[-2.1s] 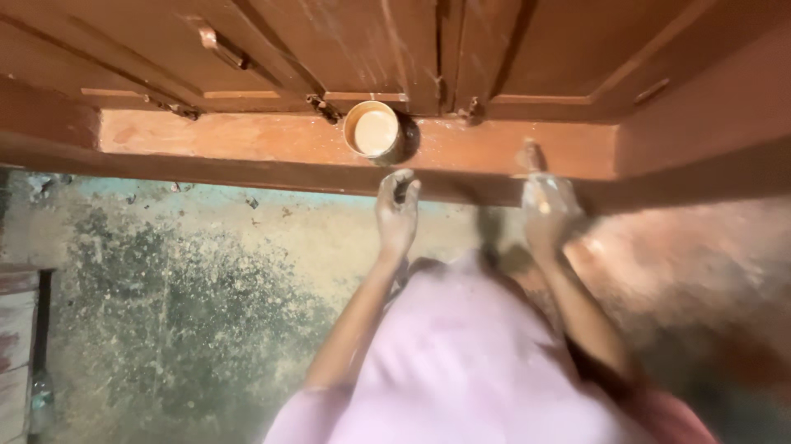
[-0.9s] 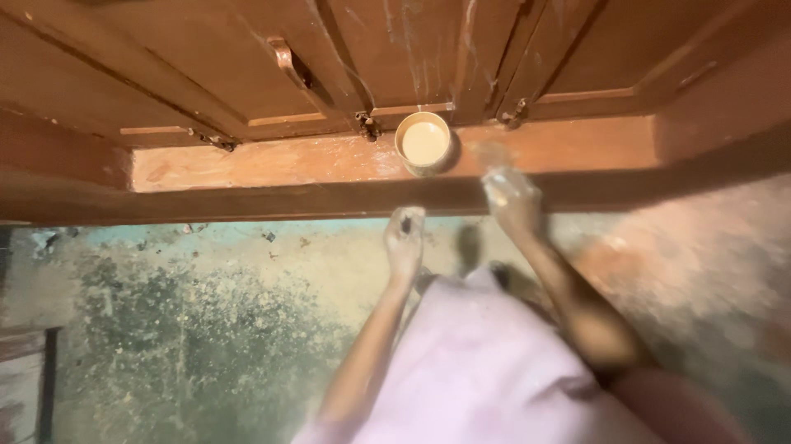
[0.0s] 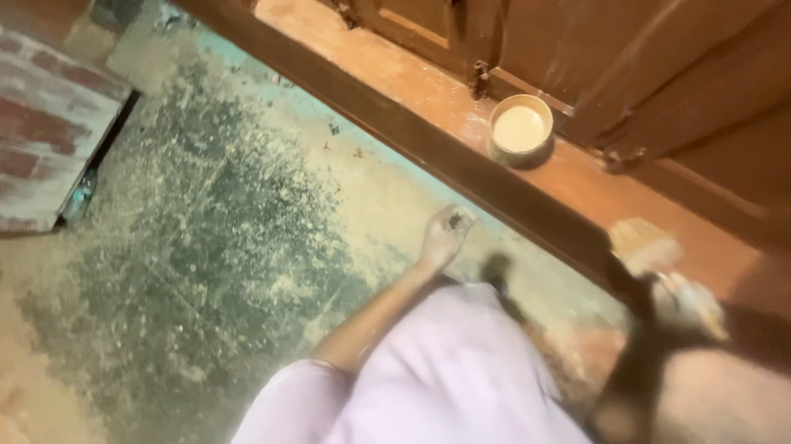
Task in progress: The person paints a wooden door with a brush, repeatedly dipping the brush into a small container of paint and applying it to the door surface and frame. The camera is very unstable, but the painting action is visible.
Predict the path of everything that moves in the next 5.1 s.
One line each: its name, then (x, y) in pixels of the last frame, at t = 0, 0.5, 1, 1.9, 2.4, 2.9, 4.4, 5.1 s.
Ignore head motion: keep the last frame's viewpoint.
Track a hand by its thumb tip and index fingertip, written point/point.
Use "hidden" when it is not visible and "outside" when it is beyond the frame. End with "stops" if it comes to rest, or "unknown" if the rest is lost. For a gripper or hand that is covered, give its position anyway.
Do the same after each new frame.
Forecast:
wide paintbrush with wooden handle: (661, 269) (671, 253) (564, 151) (530, 109) (535, 109) (539, 111) (563, 167) (598, 178)
left hand: (471, 217)/(469, 222) (475, 195)/(476, 195) (440, 164)/(442, 167) (433, 158)/(436, 159) (433, 157)/(437, 159) (440, 155)/(440, 158) (429, 180)/(432, 180) (440, 181)/(442, 186)
right hand: (681, 278)/(686, 272) (674, 274)/(678, 268) (590, 168)/(602, 162) (529, 106)/(537, 97) (536, 108)/(544, 100) (542, 106)/(550, 99) (600, 196)/(607, 184) (632, 207)/(641, 196)

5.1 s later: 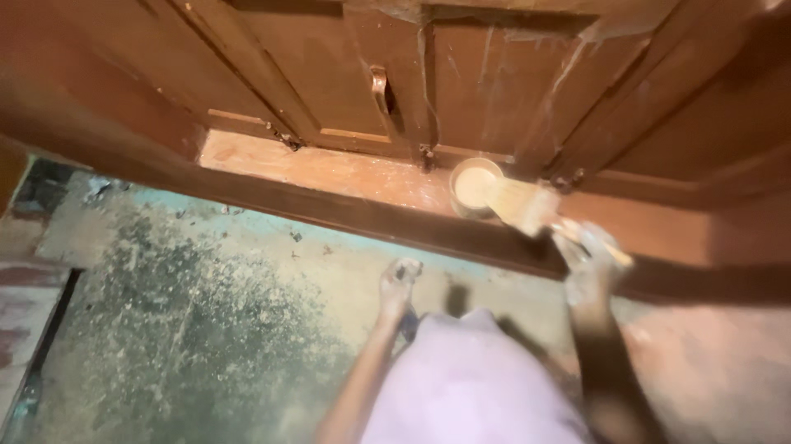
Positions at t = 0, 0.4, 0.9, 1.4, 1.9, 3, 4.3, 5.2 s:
wide paintbrush with wooden handle: (548, 220) (547, 222) (621, 190) (784, 132) (661, 128) outside (710, 169) (705, 193)
left hand: (414, 265)/(417, 269) (439, 269)/(441, 274) (486, 234)/(483, 233) (531, 153)/(528, 138) (561, 139)/(555, 110) (650, 133)/(640, 102) (622, 150)/(611, 119) (614, 150)/(615, 135)
right hand: (584, 233)/(586, 222) (589, 232)/(579, 225) (669, 227)/(662, 202) (780, 216)/outside (636, 191)/(659, 172) outside (695, 224)/(693, 216) (703, 237)/(701, 228)

